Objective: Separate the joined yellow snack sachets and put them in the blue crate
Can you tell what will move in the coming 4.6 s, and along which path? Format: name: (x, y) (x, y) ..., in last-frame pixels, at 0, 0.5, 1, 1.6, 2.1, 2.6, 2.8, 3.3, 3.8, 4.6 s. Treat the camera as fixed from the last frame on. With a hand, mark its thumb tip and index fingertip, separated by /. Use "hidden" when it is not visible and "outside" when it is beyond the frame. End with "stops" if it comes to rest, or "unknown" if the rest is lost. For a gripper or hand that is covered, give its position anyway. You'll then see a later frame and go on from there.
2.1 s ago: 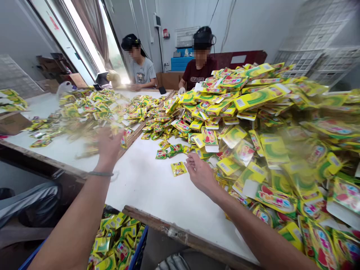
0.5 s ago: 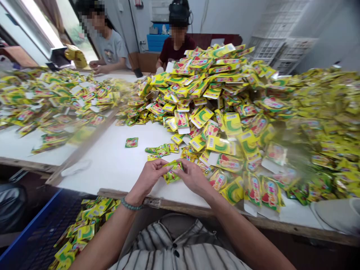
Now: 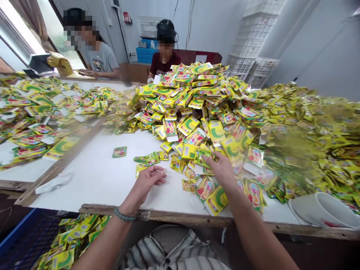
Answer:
small bunch of yellow-green sachets: (203, 157) (185, 153) (161, 159) (162, 170) (157, 169) hidden hidden hidden hidden hidden
yellow watermelon snack box: (187, 151) (169, 160) (148, 181) (151, 189) (149, 188) (144, 188) (142, 192) (113, 164) hidden hidden
small yellow sachet: (141, 171) (141, 171) (141, 171) (141, 171) (141, 171) (141, 171) (141, 171) (141, 171) (146, 170) (158, 172)
left hand: (167, 169)/(164, 171) (170, 175)/(168, 157) (153, 177)/(152, 169) (155, 183)/(156, 177) (153, 177)/(155, 172) (149, 176)/(150, 171) (148, 177)/(150, 174) (119, 154)/(117, 155) (145, 176)/(147, 170) (159, 171)/(158, 167)
right hand: (203, 155)/(207, 153) (184, 151)/(185, 147) (164, 159)/(162, 154) (162, 172)/(159, 168) (158, 167)/(158, 164) (153, 177)/(151, 171) (149, 180)/(146, 181) (151, 168)/(145, 159) (156, 164)/(154, 168) (158, 166)/(162, 168)

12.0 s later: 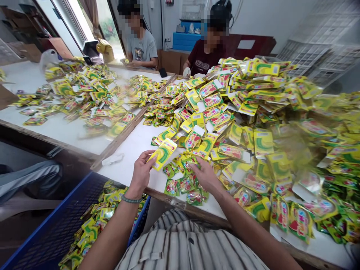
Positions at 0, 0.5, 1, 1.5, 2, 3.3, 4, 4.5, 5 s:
yellow watermelon snack box: (163, 154) (168, 171) (166, 173) (166, 186) (164, 187) (163, 182) (161, 183) (155, 161) hidden
small yellow-green sachets: (190, 160) (177, 163) (182, 162) (183, 170) (176, 172) (174, 167) hidden hidden hidden
left hand: (158, 157)/(154, 151) (175, 176)/(173, 167) (166, 173)/(166, 164) (168, 179)/(169, 173) (168, 180)/(168, 174) (163, 177)/(163, 171) (167, 177)/(165, 169) (155, 153)/(153, 151) (170, 153)/(165, 145)
right hand: (188, 163)/(188, 163) (176, 160)/(177, 165) (181, 161)/(189, 165) (181, 171)/(185, 174) (176, 174)/(179, 175) (171, 169)/(180, 170) (169, 174)/(169, 164) (176, 154)/(177, 148) (177, 149)/(174, 139)

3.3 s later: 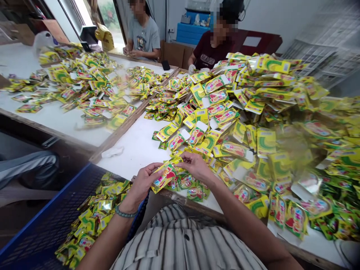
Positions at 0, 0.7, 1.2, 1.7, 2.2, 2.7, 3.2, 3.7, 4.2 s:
yellow watermelon snack box: (164, 177) (162, 178) (157, 155) hidden hidden hidden hidden hidden hidden
yellow watermelon snack box: (178, 140) (178, 140) (178, 140) (172, 143) (154, 162) (161, 173) (158, 178) (149, 173) (154, 177)
small yellow sachet: hidden hidden hidden hidden (175, 157) (176, 159) (169, 161) (158, 161) (165, 160)
left hand: (165, 172)/(165, 166) (169, 172)/(166, 164) (157, 147)/(155, 145) (171, 149)/(167, 140) (158, 158)/(155, 152) (166, 166)/(166, 159) (165, 169)/(166, 162) (155, 165)/(152, 160) (160, 167)/(159, 161)
right hand: (173, 164)/(182, 166) (171, 170)/(171, 159) (178, 150)/(179, 143) (179, 144)/(176, 134) (175, 157)/(178, 156) (174, 156)/(172, 156) (168, 163)/(165, 155) (168, 171)/(169, 164) (164, 160)/(170, 162)

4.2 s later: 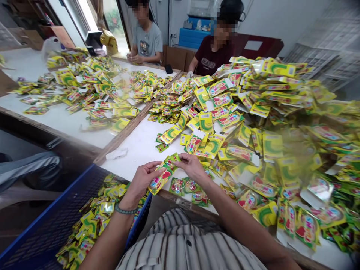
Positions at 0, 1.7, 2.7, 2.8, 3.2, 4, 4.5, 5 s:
small green sachet: (177, 187) (177, 187) (171, 168) (171, 169) (171, 168) (179, 167) hidden hidden
small bunch of yellow sachets: hidden (195, 157) (190, 158) (191, 159) (190, 162) (184, 169) (190, 163) (186, 165)
yellow watermelon snack box: (170, 134) (170, 134) (170, 134) (170, 134) (170, 134) (170, 134) (176, 129) (170, 161)
left hand: (166, 169)/(164, 162) (151, 126)/(144, 123) (174, 168)/(170, 163) (174, 167)/(170, 164) (175, 167)/(170, 163) (187, 166)/(187, 165) (181, 137)/(175, 126) (171, 164)/(167, 154)
right hand: (170, 162)/(175, 164) (199, 154)/(197, 153) (192, 160)/(187, 157) (193, 160)/(189, 157) (194, 159)/(192, 158) (185, 161)/(185, 157) (187, 163)/(188, 158) (183, 166)/(181, 164)

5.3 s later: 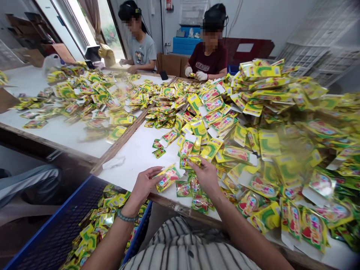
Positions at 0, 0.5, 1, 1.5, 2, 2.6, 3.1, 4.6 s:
small bunch of yellow sachets: (192, 161) (182, 167) (180, 170) (178, 167) (178, 171) (180, 172) (179, 169) hidden
yellow watermelon snack box: (168, 177) (168, 190) (168, 189) (169, 188) (170, 188) (170, 190) (171, 187) (162, 174)
left hand: (167, 174)/(163, 167) (175, 182)/(174, 176) (176, 182)/(176, 176) (175, 179)/(175, 173) (176, 179)/(176, 173) (177, 178)/(175, 174) (176, 178)/(174, 171) (166, 163)/(165, 165)
right hand: (187, 163)/(186, 160) (181, 167)/(178, 165) (186, 168)/(184, 169) (178, 168)/(179, 164) (179, 170)/(180, 168) (181, 169)/(184, 169) (179, 168)/(184, 170) (181, 171)/(177, 168)

